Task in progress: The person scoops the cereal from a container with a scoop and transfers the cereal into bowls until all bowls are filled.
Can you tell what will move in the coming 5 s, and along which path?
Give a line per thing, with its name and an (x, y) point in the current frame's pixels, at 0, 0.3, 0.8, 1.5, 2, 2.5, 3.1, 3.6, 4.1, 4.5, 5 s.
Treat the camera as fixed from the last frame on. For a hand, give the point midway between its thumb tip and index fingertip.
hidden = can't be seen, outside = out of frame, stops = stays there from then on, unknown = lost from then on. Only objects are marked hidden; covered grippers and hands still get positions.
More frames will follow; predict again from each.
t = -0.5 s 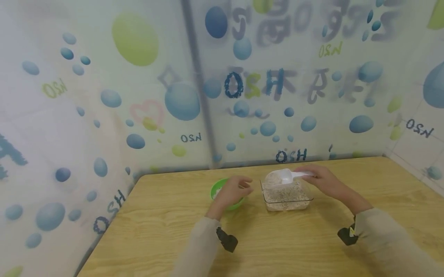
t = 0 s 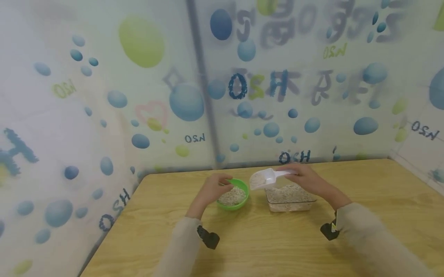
white plastic scoop: (269, 178) (262, 176) (253, 175) (249, 175) (251, 176) (248, 183) (239, 181) (250, 173) (273, 170) (289, 178) (296, 187)
left hand: (229, 182) (217, 182) (210, 188) (213, 191) (213, 191) (213, 191) (213, 191) (211, 189) (223, 185) (246, 186) (263, 191)
right hand: (277, 172) (269, 171) (260, 169) (254, 166) (256, 168) (251, 176) (244, 174) (257, 166) (280, 164) (295, 171) (302, 178)

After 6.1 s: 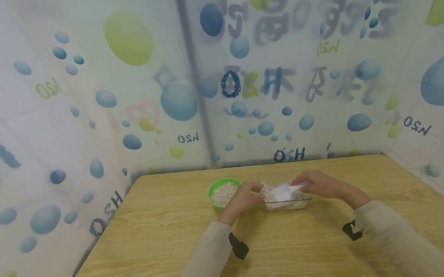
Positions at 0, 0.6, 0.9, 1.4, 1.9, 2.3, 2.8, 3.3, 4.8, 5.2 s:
white plastic scoop: (285, 192) (281, 190) (280, 190) (280, 188) (284, 186) (286, 182) (278, 179) (262, 178) (229, 183) (234, 180)
left hand: (261, 192) (261, 192) (261, 192) (260, 192) (260, 192) (258, 191) (240, 182) (212, 181) (209, 192) (209, 192)
right hand: (291, 187) (287, 184) (286, 184) (288, 184) (294, 182) (296, 180) (287, 176) (269, 173) (237, 176) (242, 174)

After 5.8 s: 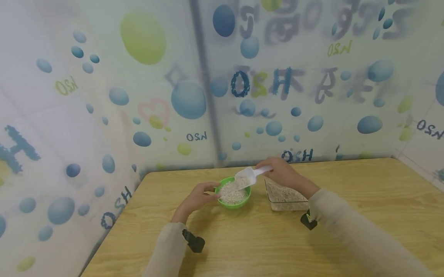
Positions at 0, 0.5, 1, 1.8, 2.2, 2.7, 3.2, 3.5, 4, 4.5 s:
white plastic scoop: (250, 175) (254, 178) (261, 170) (294, 177) (298, 183) (298, 184) (298, 183) (294, 183) (282, 184) (285, 189)
left hand: (216, 190) (216, 189) (214, 188) (257, 187) (267, 191) stops
right hand: (256, 172) (259, 172) (270, 165) (303, 169) (304, 174) (302, 175) (303, 175) (299, 175) (288, 176) (293, 182)

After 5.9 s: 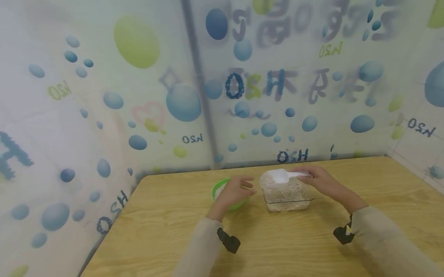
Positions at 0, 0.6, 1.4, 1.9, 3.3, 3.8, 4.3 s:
white plastic scoop: (281, 177) (264, 178) (250, 181) (249, 182) (248, 179) (246, 173) (245, 170)
left hand: (252, 185) (223, 181) (212, 190) stops
right hand: (290, 173) (273, 173) (260, 175) (256, 175) (253, 169) (252, 165) (251, 163)

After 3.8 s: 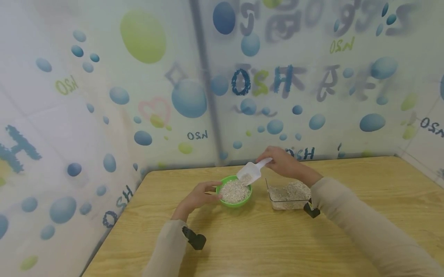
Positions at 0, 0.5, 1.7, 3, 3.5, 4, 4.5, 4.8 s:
white plastic scoop: (252, 172) (251, 168) (296, 179) (300, 192) (294, 191) (287, 187) (283, 183) (284, 183)
left hand: (218, 189) (217, 189) (263, 185) (269, 189) stops
right hand: (258, 163) (256, 161) (302, 169) (305, 185) (298, 190) (294, 184) (289, 176) (290, 177)

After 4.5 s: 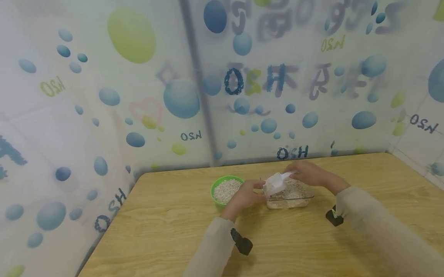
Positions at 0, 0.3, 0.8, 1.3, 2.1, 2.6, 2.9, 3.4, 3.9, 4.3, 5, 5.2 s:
white plastic scoop: (277, 182) (278, 182) (282, 182) (286, 181) (277, 177) (260, 175) (253, 173) (242, 172) (235, 176) (231, 177) (237, 180) (239, 179)
left hand: (264, 189) (264, 189) (264, 190) (264, 189) (247, 179) (226, 175) (214, 177) (208, 185) (212, 189) stops
right hand: (283, 175) (284, 175) (290, 177) (296, 178) (287, 173) (270, 170) (262, 169) (251, 167) (243, 170) (237, 171) (242, 174) (245, 173)

